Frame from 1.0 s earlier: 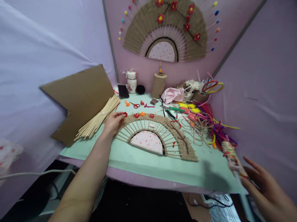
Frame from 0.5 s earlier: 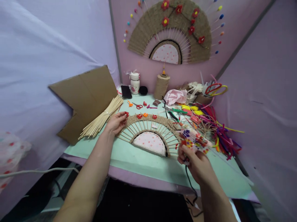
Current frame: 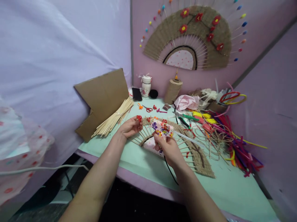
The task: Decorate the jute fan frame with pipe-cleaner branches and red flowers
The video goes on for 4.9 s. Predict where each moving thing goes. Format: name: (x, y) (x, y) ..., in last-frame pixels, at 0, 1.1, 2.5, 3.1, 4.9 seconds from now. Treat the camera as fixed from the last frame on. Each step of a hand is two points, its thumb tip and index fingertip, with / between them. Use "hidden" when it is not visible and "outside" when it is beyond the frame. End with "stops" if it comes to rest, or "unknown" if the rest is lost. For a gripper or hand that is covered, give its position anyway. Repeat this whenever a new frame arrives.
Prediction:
floral-patterned hot glue gun: hidden (158, 129) (160, 130) (162, 136) (198, 142)
small red flower: (139, 119) (141, 123) (139, 124) (143, 132) (139, 123)
left hand: (143, 120)/(141, 118) (144, 123)/(143, 120) (144, 127)/(142, 123) (146, 134)/(143, 127) (138, 122)/(137, 121)

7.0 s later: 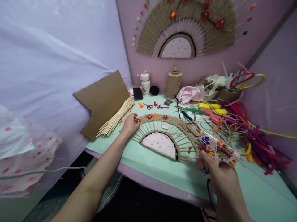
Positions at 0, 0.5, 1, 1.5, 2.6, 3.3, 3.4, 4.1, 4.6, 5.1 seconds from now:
floral-patterned hot glue gun: (217, 149) (255, 162) (258, 164) (235, 158) (241, 170) (252, 176) (250, 175) (240, 170) (241, 173) (241, 173)
left hand: (138, 122)/(138, 117) (139, 121)/(137, 113) (135, 117)/(131, 110) (135, 107)/(133, 105) (166, 131)/(166, 129) (181, 114)/(183, 115) unknown
right hand: (201, 150)/(199, 150) (230, 159)/(230, 163) (245, 170)/(245, 167) (234, 165)/(235, 157) (252, 178)/(246, 165) (266, 190)/(265, 174) (265, 190)/(264, 175) (253, 182)/(253, 170) (255, 181)/(258, 169) (175, 146)/(174, 141)

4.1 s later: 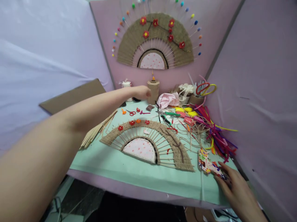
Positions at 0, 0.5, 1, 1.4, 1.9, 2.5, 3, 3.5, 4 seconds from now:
left hand: (147, 99)/(150, 98) (141, 131)/(142, 131) (147, 149)/(147, 149) (146, 147)/(148, 148) (146, 146)/(150, 145) (147, 150)/(153, 147) (147, 154)/(154, 149) (149, 151)/(152, 152) (147, 150)/(152, 150)
right hand: (216, 172)/(216, 162) (216, 171)/(218, 160) (152, 150)/(151, 145) (145, 152)/(145, 150) (147, 149)/(152, 143) (148, 145)/(153, 150) unknown

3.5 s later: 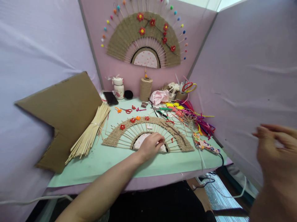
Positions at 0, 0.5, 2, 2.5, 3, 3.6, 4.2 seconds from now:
black pipe cleaner: (154, 109) (154, 109) (155, 112) (160, 92) (172, 72) (141, 135) (142, 136)
left hand: (164, 142)/(165, 143) (163, 141)/(165, 140) (160, 142)/(162, 143) (160, 141)/(162, 142) (158, 138)/(161, 138) (157, 132)/(157, 131) (157, 133)/(158, 131)
right hand: (241, 124)/(255, 109) (161, 107)/(161, 108) (145, 103)/(147, 101) (162, 73)/(161, 74) (181, 67)/(180, 68) (163, 126)/(164, 128) (166, 124)/(168, 125)

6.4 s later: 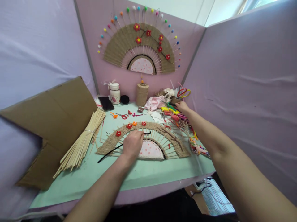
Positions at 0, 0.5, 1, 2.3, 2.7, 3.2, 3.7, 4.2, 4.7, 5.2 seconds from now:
black pipe cleaner: (122, 146) (119, 148) (126, 151) (120, 160) (124, 172) (96, 177) (99, 145) (126, 121) (140, 128) (138, 135)
green-handled shears: (172, 105) (172, 117) (158, 134) hidden (157, 118) (158, 117) (156, 111) (156, 115) (159, 117) (159, 117)
left hand: (143, 134)/(143, 135) (137, 128)/(138, 129) (143, 133)/(144, 132) (127, 172)/(129, 173) (128, 154)/(126, 156) (101, 145)/(100, 141) (97, 147)/(99, 145) (108, 141)/(109, 142) (116, 148)/(117, 146) (105, 143)/(104, 142)
right hand: (173, 102)/(174, 106) (179, 123)/(178, 129) (159, 148)/(158, 149) unknown

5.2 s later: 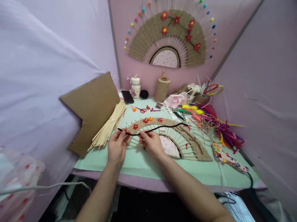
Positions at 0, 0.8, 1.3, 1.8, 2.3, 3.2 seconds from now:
black pipe cleaner: (155, 128) (149, 123) (150, 124) (144, 125) (148, 123) (150, 127)
left hand: (125, 130)/(125, 129) (133, 131)/(134, 131) (137, 139)/(137, 140) (137, 141)/(138, 143) (131, 141)/(132, 138) (131, 143)/(133, 141)
right hand: (140, 131)/(140, 133) (142, 130)/(143, 137) (139, 133)/(142, 138) (136, 138)/(139, 142) (136, 131)/(138, 135) (137, 134)/(138, 135)

